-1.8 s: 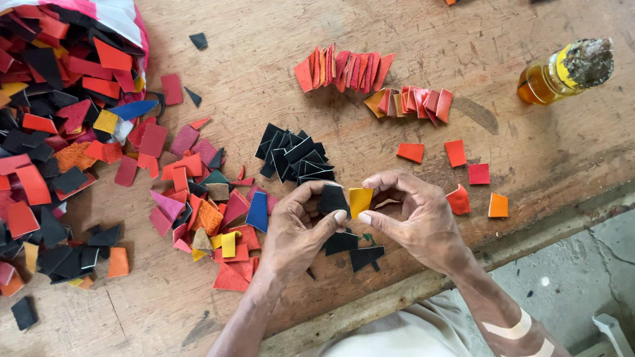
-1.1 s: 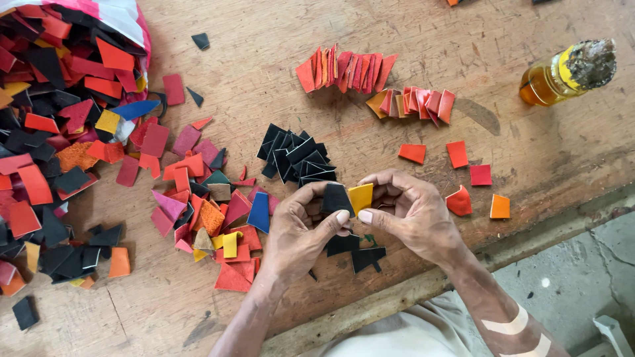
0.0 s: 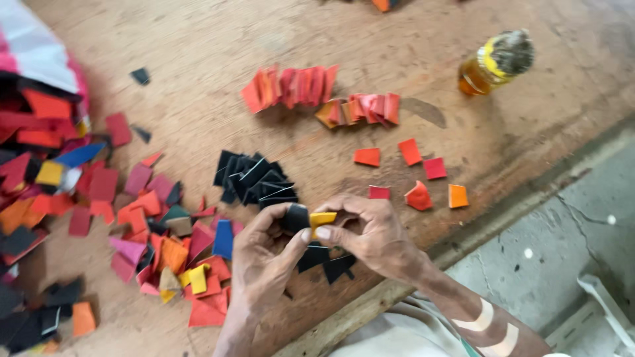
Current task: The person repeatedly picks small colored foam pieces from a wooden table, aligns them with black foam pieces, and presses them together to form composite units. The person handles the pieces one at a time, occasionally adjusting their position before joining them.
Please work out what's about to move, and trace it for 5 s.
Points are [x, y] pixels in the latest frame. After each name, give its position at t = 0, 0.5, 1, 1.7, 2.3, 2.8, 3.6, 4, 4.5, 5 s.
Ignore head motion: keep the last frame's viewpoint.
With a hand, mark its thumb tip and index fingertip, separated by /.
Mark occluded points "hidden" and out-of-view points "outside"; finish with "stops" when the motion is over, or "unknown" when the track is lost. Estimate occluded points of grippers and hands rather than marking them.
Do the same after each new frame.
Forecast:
yellow foam piece: [322, 220] [333, 222] [345, 206] [355, 205] [368, 201] [363, 202] [443, 171] [359, 226] stops
black foam piece: [296, 218] [300, 220] [266, 224] [314, 220] [314, 220] [314, 220] [314, 220] [314, 220] hidden hidden
black foam piece: hidden hidden hidden hidden hidden hidden [286, 230] [311, 208] [317, 201] [325, 201]
black angular foam piece: hidden hidden hidden hidden [272, 237] [287, 245] [287, 245] hidden hidden hidden
left hand: [311, 232]/[303, 210] [301, 227]/[302, 214] [250, 227]/[259, 219] [269, 228]/[276, 198] [275, 244]/[272, 229] [283, 214]/[282, 194] [267, 239]/[274, 228] [316, 219]/[307, 204] [302, 200]/[314, 187] [294, 195]/[322, 188]
right hand: [322, 233]/[318, 212] [336, 230]/[329, 212] [354, 205]/[348, 186] [362, 205]/[357, 187] [373, 202]/[370, 182] [374, 200]/[364, 184] [450, 167]/[445, 153] [369, 205]/[365, 191] [440, 145]/[429, 131] [414, 115]/[412, 83]

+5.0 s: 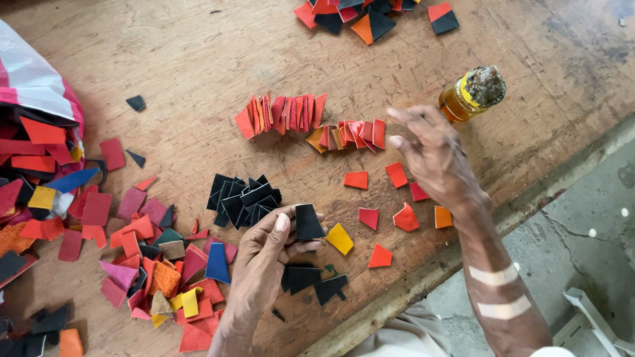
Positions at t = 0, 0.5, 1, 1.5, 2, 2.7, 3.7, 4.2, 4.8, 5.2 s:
black foam piece: [309, 222] [310, 221] [314, 224] [310, 224] [305, 226] [303, 226] [307, 235] [300, 237] [311, 246] [312, 250]
red rectangular foam piece: [378, 134] [391, 142] [365, 199] [335, 215] [329, 219] [326, 223] [329, 237] [322, 241] [330, 247] [331, 249]
left hand: [279, 217]/[306, 209] [275, 216]/[304, 208] [285, 214]/[312, 209] [289, 217]/[312, 209] [316, 243]/[305, 208] [314, 241]/[300, 205] [313, 243]/[308, 214] [308, 239]/[300, 210] [312, 240]/[315, 231] [315, 244]/[316, 237]
right hand: [390, 142]/[387, 113] [396, 138]/[394, 139] [370, 206]/[374, 187] [341, 223]/[335, 203] [335, 235]/[327, 209] [331, 237]/[327, 216] [330, 236]/[326, 221] [322, 235]/[319, 225] [328, 235]/[325, 231] [324, 238]/[325, 235]

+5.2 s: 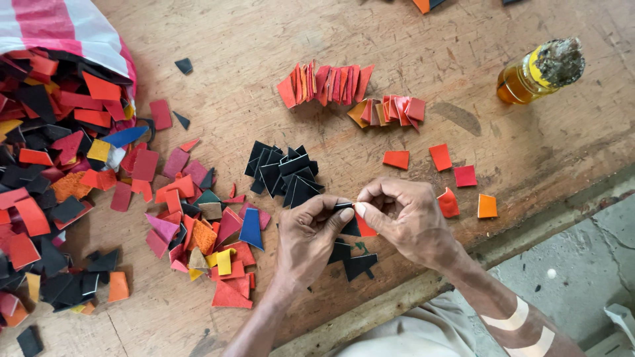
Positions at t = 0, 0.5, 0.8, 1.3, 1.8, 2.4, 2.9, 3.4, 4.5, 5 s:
yellow foam piece: [375, 223] [375, 223] [375, 223] [375, 223] [375, 217] [368, 219] [365, 219] [369, 213] [368, 208] [370, 208]
black foam piece: hidden [335, 214] [335, 214] [335, 214] [345, 219] [346, 221] [345, 220] [342, 213] [340, 207] [345, 206]
black foam piece: [347, 220] [392, 203] hidden hidden hidden hidden hidden hidden hidden hidden
red rectangular foam piece: [365, 222] [415, 208] [411, 17] stops
left hand: [350, 214]/[352, 208] [273, 184]/[273, 174] [317, 207]/[314, 193] [343, 226]/[335, 202] [347, 218]/[351, 203] [349, 218]/[355, 208] [347, 215]/[353, 207] [347, 216]/[347, 201] [351, 224]/[344, 187] [352, 220]/[345, 190]
right hand: [360, 209]/[361, 207] [412, 196]/[405, 187] [471, 158]/[470, 145] [458, 192]/[455, 181] [376, 222]/[376, 204] [371, 222]/[370, 199] [368, 222]/[368, 200] [372, 220]/[373, 195] [365, 224]/[371, 193] [371, 219]/[372, 190]

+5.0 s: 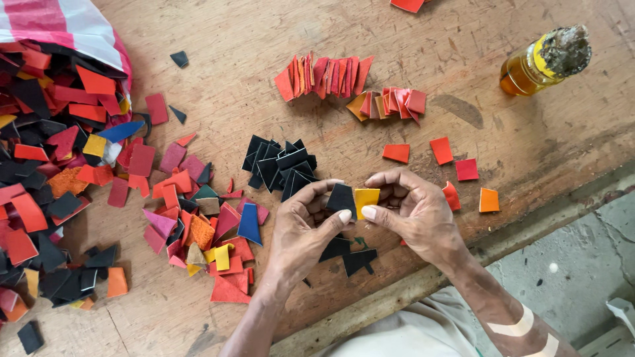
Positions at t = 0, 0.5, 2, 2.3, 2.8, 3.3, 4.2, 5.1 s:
yellow foam piece: [366, 201] [363, 205] [370, 215] [369, 215] [369, 217] [366, 214] [360, 184] [384, 213]
black foam piece: [342, 200] [340, 203] [349, 215] [347, 214] [349, 217] [350, 219] [336, 190] [361, 220]
left hand: [349, 214]/[342, 184] [349, 213]/[345, 189] [350, 214]/[347, 190] [349, 215]/[345, 193] [350, 212]/[354, 202] [349, 210]/[353, 199] [346, 201]/[348, 193] [314, 207]/[307, 185]
right hand: [368, 213]/[369, 183] [364, 214]/[363, 189] [370, 211]/[367, 197] [369, 210]/[369, 195] [366, 212]/[365, 198] [358, 210]/[359, 202] [368, 200]/[364, 185] [381, 229]/[374, 217]

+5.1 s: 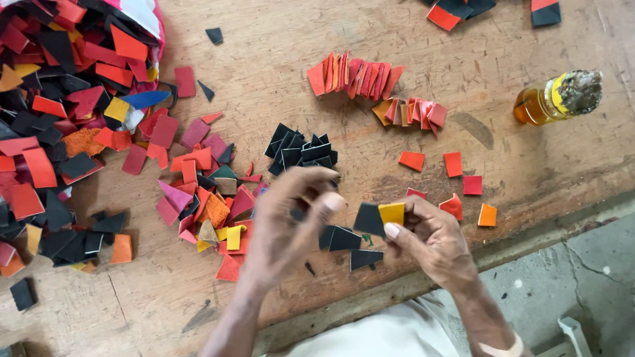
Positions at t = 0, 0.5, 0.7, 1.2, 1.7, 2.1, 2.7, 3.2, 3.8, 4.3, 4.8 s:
black angular foam piece: hidden [312, 223] [317, 220] [320, 220] [361, 208] [370, 210] stops
orange-red foam piece: [412, 161] [412, 161] [412, 161] [412, 161] [412, 161] [412, 161] [412, 161] [412, 161] [412, 161] [418, 160] [444, 161]
left hand: [339, 203]/[333, 182] [309, 241]/[314, 209] [306, 219]/[307, 206] [313, 219]/[315, 209] [356, 208]/[363, 192] [326, 183]/[334, 166] [318, 196]/[322, 185] [316, 194]/[317, 184] [319, 194]/[318, 183] [311, 184]/[311, 170] [312, 177]/[311, 167]
right hand: [386, 229]/[381, 217] [470, 182]/[471, 163] [464, 187]/[465, 173] [339, 253]/[332, 222] [373, 245]/[361, 230] [467, 189]/[467, 179] [470, 182]/[473, 174] [510, 179]/[507, 167] [426, 228]/[457, 177] [424, 210]/[429, 171] [440, 162]/[442, 137]

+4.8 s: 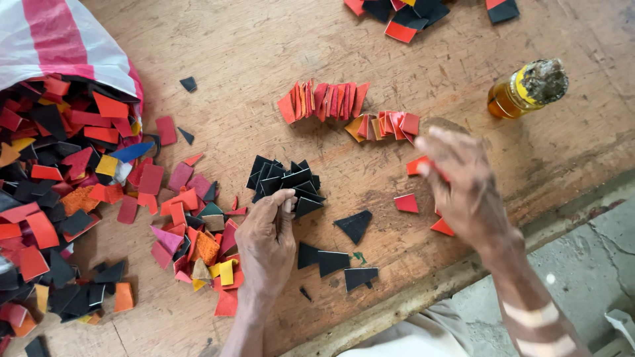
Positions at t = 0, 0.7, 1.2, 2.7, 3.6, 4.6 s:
long row of red foam pieces: [322, 101] [322, 101] [322, 101] [322, 101] [355, 136] [365, 149]
short row of red and tan foam pieces: [383, 126] [383, 126] [383, 126] [419, 94] [423, 97] [423, 97]
orange-red foam piece: [435, 170] [442, 171] [442, 171] [442, 171] [442, 171] [477, 155]
pinkish-red foam piece: [410, 123] [411, 128] [467, 184] [473, 187] [473, 187] [501, 172]
left hand: [292, 201]/[289, 191] [288, 202]/[289, 191] [308, 211]/[303, 194] [307, 210]/[303, 201] [305, 216]/[307, 195] [303, 208]/[301, 194]
right hand: [421, 167]/[418, 142] [422, 132]/[411, 121] [463, 188]/[457, 174] [415, 93]/[429, 53] [354, 179]/[341, 151] [391, 173]/[388, 111]

